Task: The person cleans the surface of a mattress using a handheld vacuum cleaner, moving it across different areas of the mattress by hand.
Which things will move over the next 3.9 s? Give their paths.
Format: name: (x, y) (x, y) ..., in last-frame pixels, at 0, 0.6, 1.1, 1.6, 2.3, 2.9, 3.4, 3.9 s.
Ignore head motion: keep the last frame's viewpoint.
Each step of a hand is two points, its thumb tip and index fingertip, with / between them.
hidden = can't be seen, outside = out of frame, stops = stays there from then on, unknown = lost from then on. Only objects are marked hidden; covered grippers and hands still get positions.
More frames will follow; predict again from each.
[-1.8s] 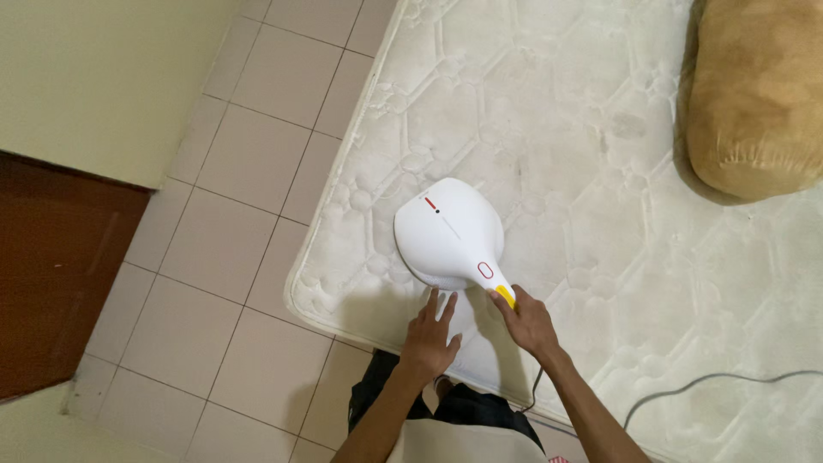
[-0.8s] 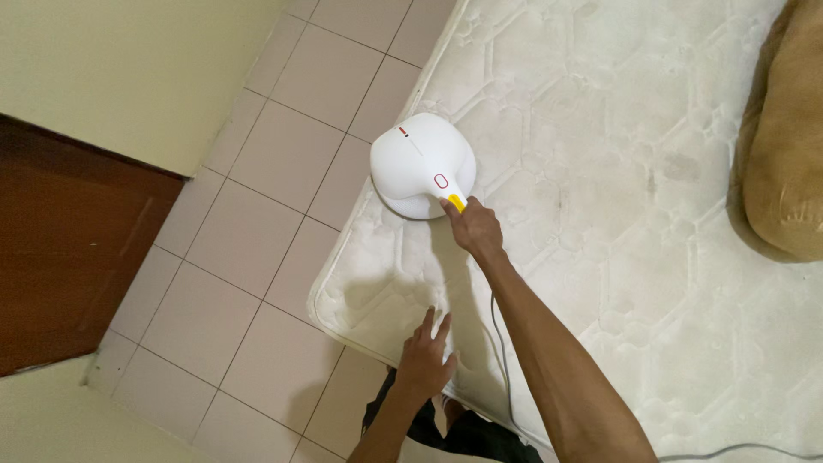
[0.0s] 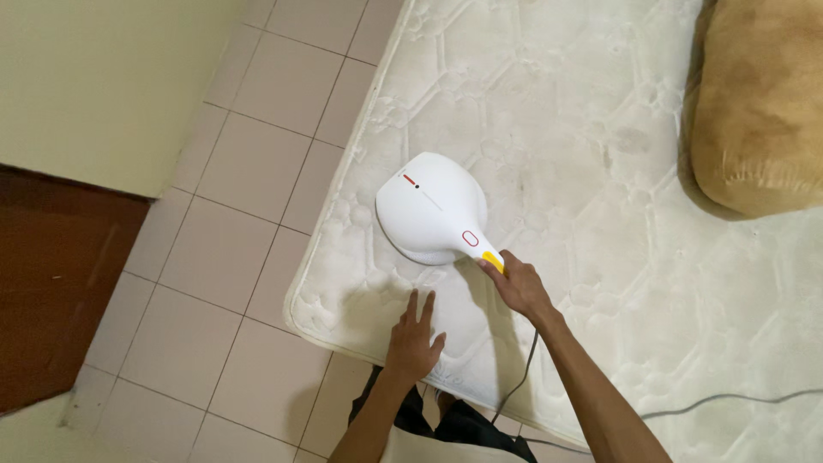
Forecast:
white handheld mattress vacuum cleaner: (437, 212) (496, 303) (504, 318) (475, 266) (421, 182) (404, 156) (434, 197) (482, 248)
left hand: (443, 337)/(429, 292) (458, 363)/(450, 314) (462, 369)/(457, 323) (454, 370)/(447, 324) (434, 356)/(420, 314) (427, 355)/(412, 314) (429, 360)/(417, 318) (428, 364)/(421, 320)
right hand: (479, 262)/(499, 270) (544, 380)/(551, 384) (549, 395)/(556, 401) (510, 330)/(520, 338) (450, 227)/(469, 232) (428, 186)/(453, 201) (475, 242)/(496, 254) (531, 310)/(544, 312)

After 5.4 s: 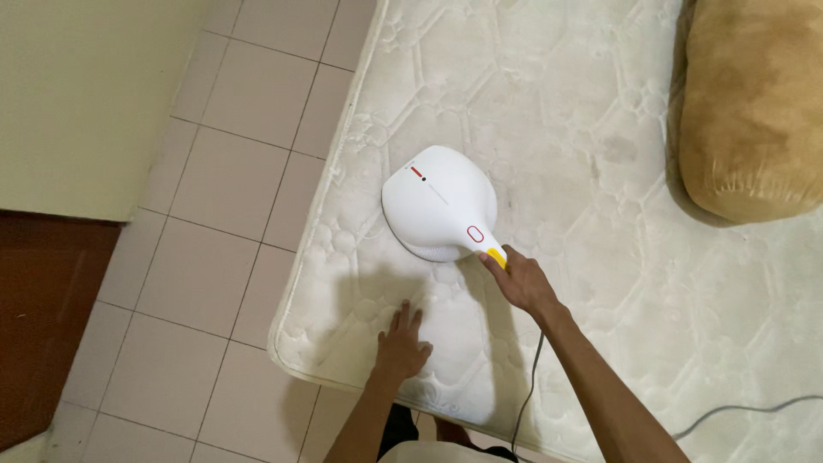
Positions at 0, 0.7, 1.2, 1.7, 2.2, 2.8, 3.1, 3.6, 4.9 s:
white handheld mattress vacuum cleaner: (445, 208) (389, 140) (399, 159) (450, 218) (509, 286) (493, 263) (458, 218) (402, 158) (462, 223)
left hand: (428, 348)/(417, 310) (424, 346)/(412, 311) (419, 344)/(407, 312) (414, 344)/(403, 313) (411, 331)/(402, 300) (418, 332)/(406, 288) (418, 334)/(405, 291) (414, 333)/(401, 292) (408, 334)/(398, 293)
right hand: (480, 256)/(499, 264) (407, 167)/(439, 184) (432, 197)/(457, 212) (498, 273)/(513, 281) (560, 357)/(568, 363) (535, 328)/(554, 329) (496, 265)/(518, 273) (434, 191)/(464, 202) (508, 280)/(521, 289)

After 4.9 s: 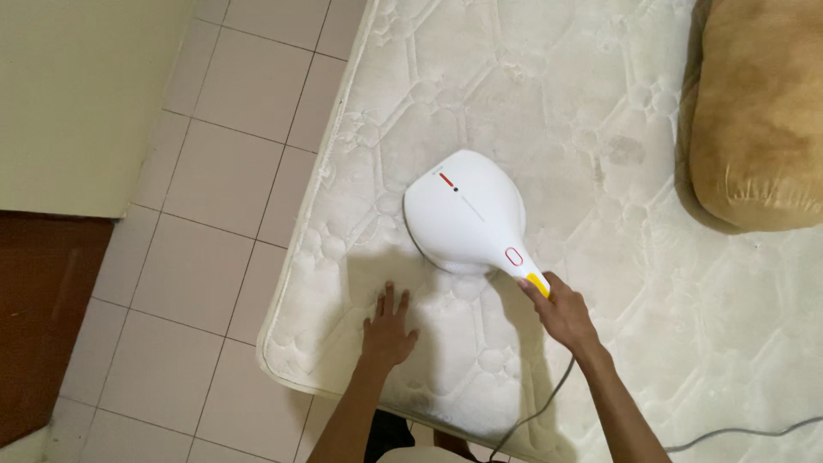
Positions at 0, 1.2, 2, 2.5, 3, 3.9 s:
white handheld mattress vacuum cleaner: (473, 220) (524, 264) (432, 130) (437, 136) (491, 199) (543, 295)
left hand: (415, 334)/(405, 291) (436, 336)/(433, 291) (429, 335)/(426, 289) (428, 335)/(425, 289) (427, 333)/(422, 288) (447, 323)/(444, 280)
right hand: (521, 281)/(534, 290) (564, 332)/(574, 337) (462, 160)/(494, 174) (477, 179)/(503, 192) (537, 257)/(552, 265) (571, 375)/(569, 393)

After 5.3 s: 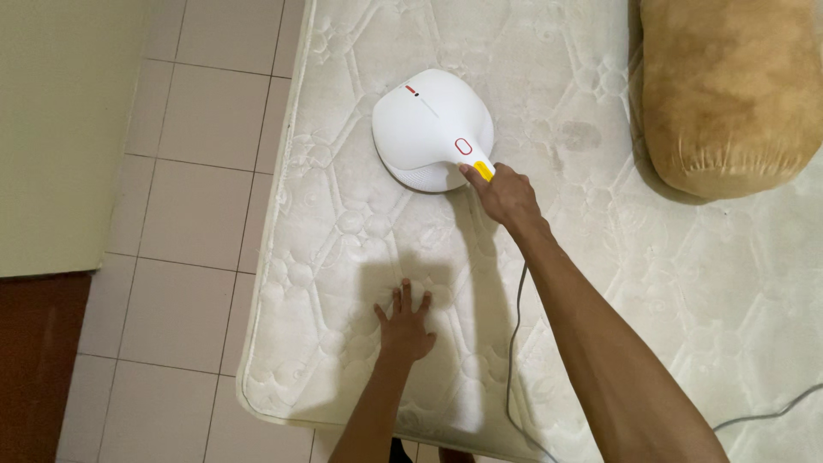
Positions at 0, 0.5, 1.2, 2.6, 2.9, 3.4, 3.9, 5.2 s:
white handheld mattress vacuum cleaner: (437, 132) (466, 177) (513, 278) (484, 140) (479, 131) (494, 168) (525, 257) (523, 162)
right hand: (461, 166)/(491, 188) (502, 234)/(519, 250) (541, 357)/(546, 377) (510, 166)/(525, 203) (502, 156)/(516, 195) (523, 221)/(534, 250) (550, 336)/(558, 350) (536, 205)/(527, 235)

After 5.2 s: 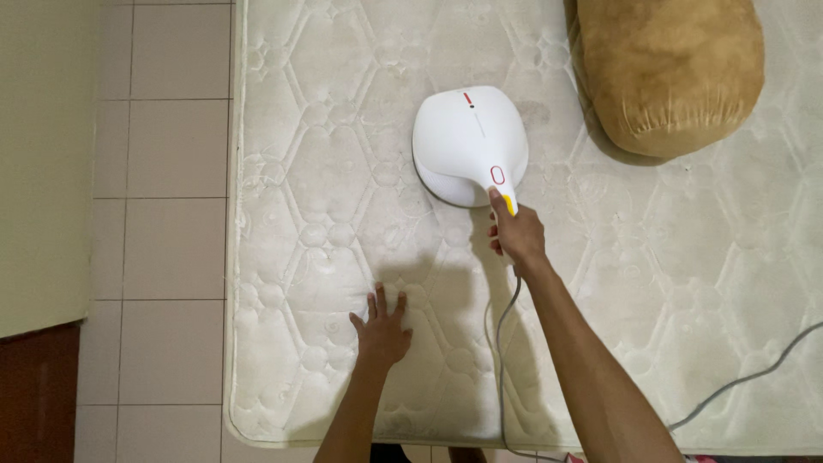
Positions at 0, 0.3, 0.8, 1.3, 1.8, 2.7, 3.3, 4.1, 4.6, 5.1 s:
white handheld mattress vacuum cleaner: (475, 150) (469, 129) (483, 169) (528, 277) (542, 310) (522, 156) (537, 186) (573, 314) (574, 278) (575, 192)
left hand: (409, 332)/(401, 293) (408, 331)/(400, 291) (407, 335)/(399, 293) (410, 335)/(399, 296) (455, 341)/(447, 296) (451, 333)/(446, 288) stops
right hand: (493, 191)/(492, 222) (490, 162)/(495, 196) (510, 222)/(516, 246) (568, 354)/(571, 368) (571, 393)/(567, 412) (539, 195)/(551, 226) (565, 241)/(568, 268) (604, 400)/(601, 407) (596, 352)/(590, 377) (591, 236)/(586, 272)

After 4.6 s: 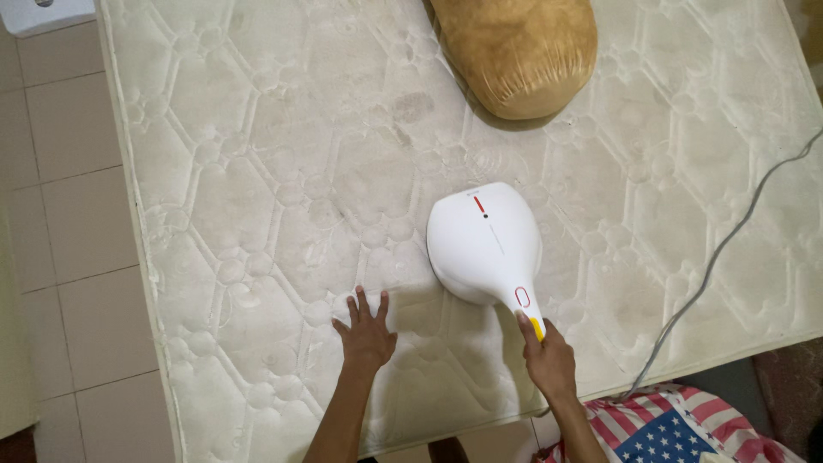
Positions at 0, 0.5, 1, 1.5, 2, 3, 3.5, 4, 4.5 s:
white handheld mattress vacuum cleaner: (490, 251) (467, 170) (469, 164) (507, 246) (524, 278) (509, 154) (510, 156) (530, 213) (547, 292)
left hand: (395, 336)/(383, 292) (392, 337)/(380, 295) (393, 338)/(380, 295) (394, 331)/(378, 289) (441, 327)/(429, 288) (440, 330)/(427, 293) (439, 328)/(426, 294) stops
right hand: (521, 315)/(526, 339) (490, 208)/(500, 242) (494, 207)/(503, 238) (539, 318)/(542, 331) (542, 352)/(539, 372) (526, 184)/(526, 223) (531, 194)/(539, 224) (560, 275)/(565, 292) (569, 370)/(567, 394)

